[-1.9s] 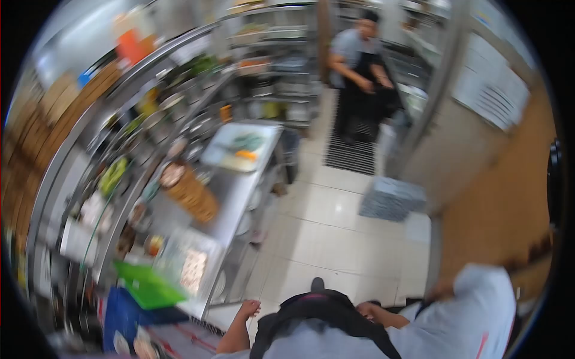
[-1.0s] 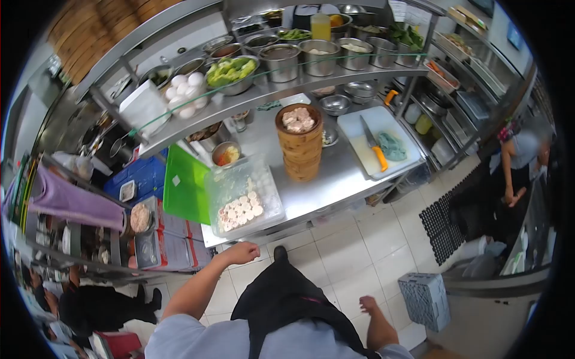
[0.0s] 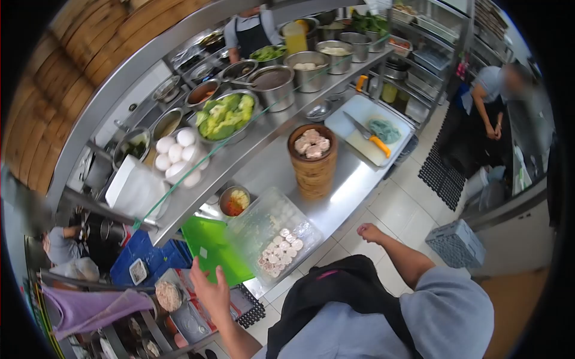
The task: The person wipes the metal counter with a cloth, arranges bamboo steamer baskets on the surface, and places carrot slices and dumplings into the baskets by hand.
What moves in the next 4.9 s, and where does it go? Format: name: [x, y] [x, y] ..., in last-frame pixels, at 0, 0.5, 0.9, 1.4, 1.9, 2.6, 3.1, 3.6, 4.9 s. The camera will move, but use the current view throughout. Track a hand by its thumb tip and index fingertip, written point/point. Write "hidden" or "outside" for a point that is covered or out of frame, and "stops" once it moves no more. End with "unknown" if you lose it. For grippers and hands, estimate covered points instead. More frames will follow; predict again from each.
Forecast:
green plastic lid: [214, 250] [217, 257] [245, 275] [266, 235] [264, 235] [271, 234] [268, 235] [319, 245] [349, 193]
clear tub of pork dumplings: [273, 238] [273, 238] [273, 238] [273, 238] [277, 254] [280, 250] [277, 246] [329, 258] [357, 202]
stack of bamboo steamer baskets: [314, 162] [314, 162] [314, 162] [314, 162] [314, 162] [314, 162] [314, 162] [314, 162] [299, 151]
left hand: [216, 271]/[200, 260] [217, 283]/[207, 268] [238, 312]/[228, 299] [256, 269]/[249, 264] [245, 272]/[244, 270] [252, 270]/[245, 271] [246, 271]/[253, 277] [305, 288]/[291, 285] [344, 224]/[334, 224]
right hand: [357, 233]/[357, 235] [368, 238]/[367, 239] [373, 233]/[371, 234] [332, 224]/[328, 225] [308, 227]/[307, 218] [312, 226]/[313, 221] [307, 223]/[316, 228] [364, 231]/[373, 233] [382, 178]/[385, 183]

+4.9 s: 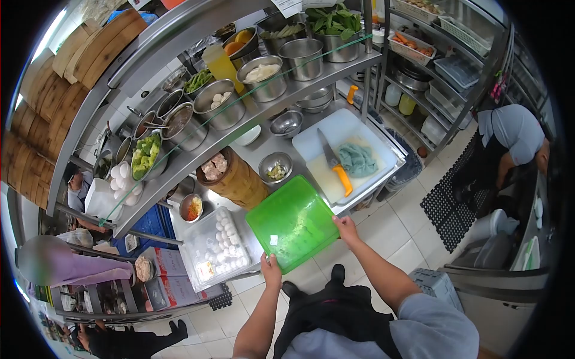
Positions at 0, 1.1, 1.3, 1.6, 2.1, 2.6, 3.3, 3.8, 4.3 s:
green plastic lid: [294, 223] [288, 211] [285, 209] [286, 210] [253, 203] stops
clear tub of pork dumplings: [298, 235] [291, 222] [289, 220] [291, 220] [291, 223] [291, 223] hidden hidden hidden
clear lidded box of white balls: [217, 247] [217, 247] [217, 247] [217, 247] [218, 247] [216, 252] [277, 216] [282, 205] [282, 205]
teal cleaning cloth: [357, 160] [357, 160] [357, 160] [357, 160] [357, 160] [357, 160] [357, 160] [350, 157] [333, 185]
left hand: [272, 255]/[267, 251] [263, 236]/[260, 234] [260, 234]/[257, 231] [257, 236]/[249, 233] [201, 275]/[195, 278] [198, 283]/[196, 281] [253, 257]/[249, 260] [260, 251]/[255, 247] [241, 255]/[242, 247]
right hand: [333, 217]/[338, 223] [325, 205]/[346, 210] [322, 205]/[346, 211] [327, 210]/[343, 213] [267, 274]/[268, 269] [241, 263]/[251, 257] [315, 226]/[320, 222] [350, 168]/[350, 156] [319, 185]/[318, 184]

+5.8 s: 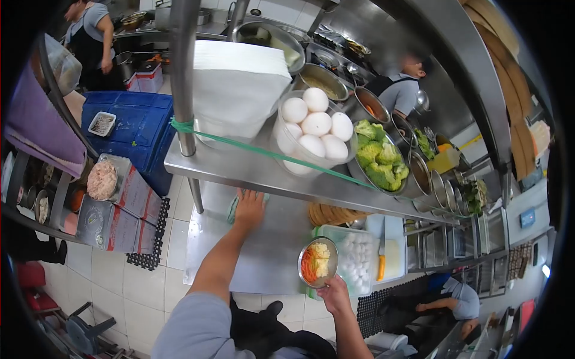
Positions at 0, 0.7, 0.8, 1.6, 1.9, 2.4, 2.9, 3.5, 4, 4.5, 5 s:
small steel bowl of shredded carrot and yellow bits: [318, 262] [318, 275] [320, 276] [321, 281] [322, 279] [339, 290] [344, 291] [354, 292] [358, 300] stops
teal cleaning cloth: [237, 206] [249, 223] [227, 220] [209, 232] [243, 242] [281, 252] [282, 231] [197, 252] [291, 242] [291, 258] [243, 212]
left hand: [264, 203]/[260, 193] [251, 225]/[257, 215] [233, 222]/[233, 206] [211, 244]/[214, 229] [242, 251]/[243, 240] [282, 258]/[289, 249] [286, 246]/[293, 229] [212, 270]/[207, 250] [290, 250]/[293, 241] [297, 268]/[305, 262] [252, 229]/[256, 219]
right hand: [325, 279]/[323, 273] [326, 291]/[323, 284] [327, 293]/[324, 287] [327, 296]/[324, 288] [329, 295]/[325, 287] [342, 304]/[339, 296] [345, 306]/[342, 298] [353, 307]/[350, 300] [353, 314]/[351, 308] [354, 311]/[351, 308] [353, 309]/[349, 307]

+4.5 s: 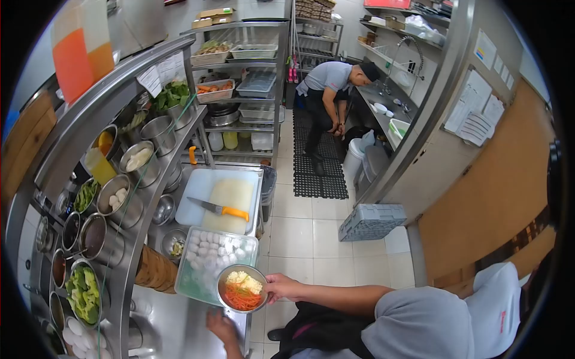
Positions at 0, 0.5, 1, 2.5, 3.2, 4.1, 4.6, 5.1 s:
small steel bowl of shredded carrot and yellow bits: [243, 288] [240, 289] [234, 296] [245, 268] [235, 195] [255, 155] hidden hidden
teal cleaning cloth: [218, 316] [179, 353] [206, 345] [237, 325] [281, 316] [310, 157] [353, 132] [385, 114]
left hand: [223, 320]/[217, 311] [188, 353]/[180, 349] [210, 351]/[203, 344] [246, 329]/[239, 321] [277, 327]/[277, 315] [306, 161]/[306, 155] [346, 131]/[347, 131] [384, 111]/[384, 110]
right hand: [262, 289]/[259, 289] [258, 291]/[257, 291] [254, 295]/[252, 293] [265, 265]/[259, 265] [247, 196]/[248, 197] [316, 156]/[314, 156] [357, 135]/[357, 134] [379, 116]/[380, 114]

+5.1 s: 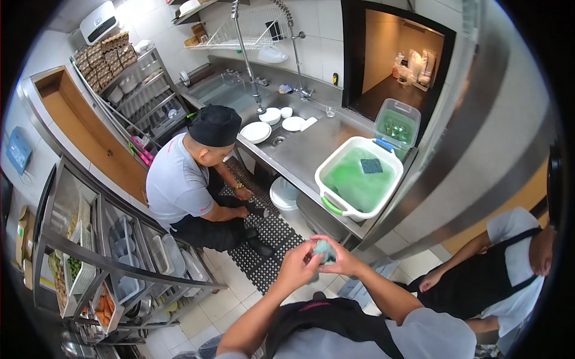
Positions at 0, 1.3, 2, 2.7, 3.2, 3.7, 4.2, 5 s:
teal cleaning cloth: [323, 252] [302, 108] [294, 112] [291, 107] [282, 114] [280, 116] [281, 120] [284, 127]
left hand: [320, 255]/[317, 249] [295, 110]/[293, 94] [293, 115]/[294, 108] [286, 111]/[288, 104] [281, 115]/[281, 110] [279, 119]/[280, 118] [281, 118]/[284, 111] [283, 128]/[280, 128]
right hand: [315, 269]/[311, 246] [297, 117]/[298, 113] [296, 117]/[298, 116] [286, 112]/[287, 112] [281, 120]/[283, 118] [283, 117]/[284, 117] [282, 125]/[285, 124] [284, 130]/[287, 128]

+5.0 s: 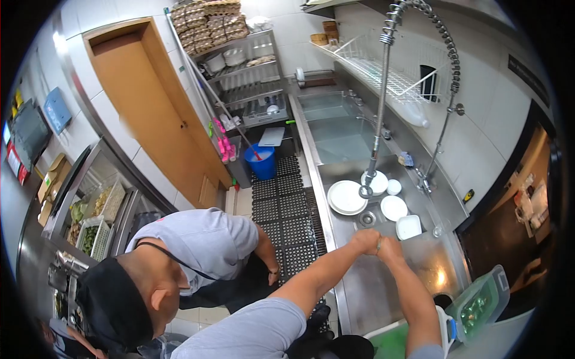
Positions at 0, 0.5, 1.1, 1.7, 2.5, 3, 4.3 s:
teal cleaning cloth: [378, 243] [405, 229] [342, 304] outside outside outside outside
left hand: [376, 249]/[373, 243] [362, 305]/[371, 298] [282, 351]/[285, 348] outside outside outside outside
right hand: [376, 246]/[381, 243] [404, 236]/[405, 231] [388, 263]/[388, 256] outside outside outside outside

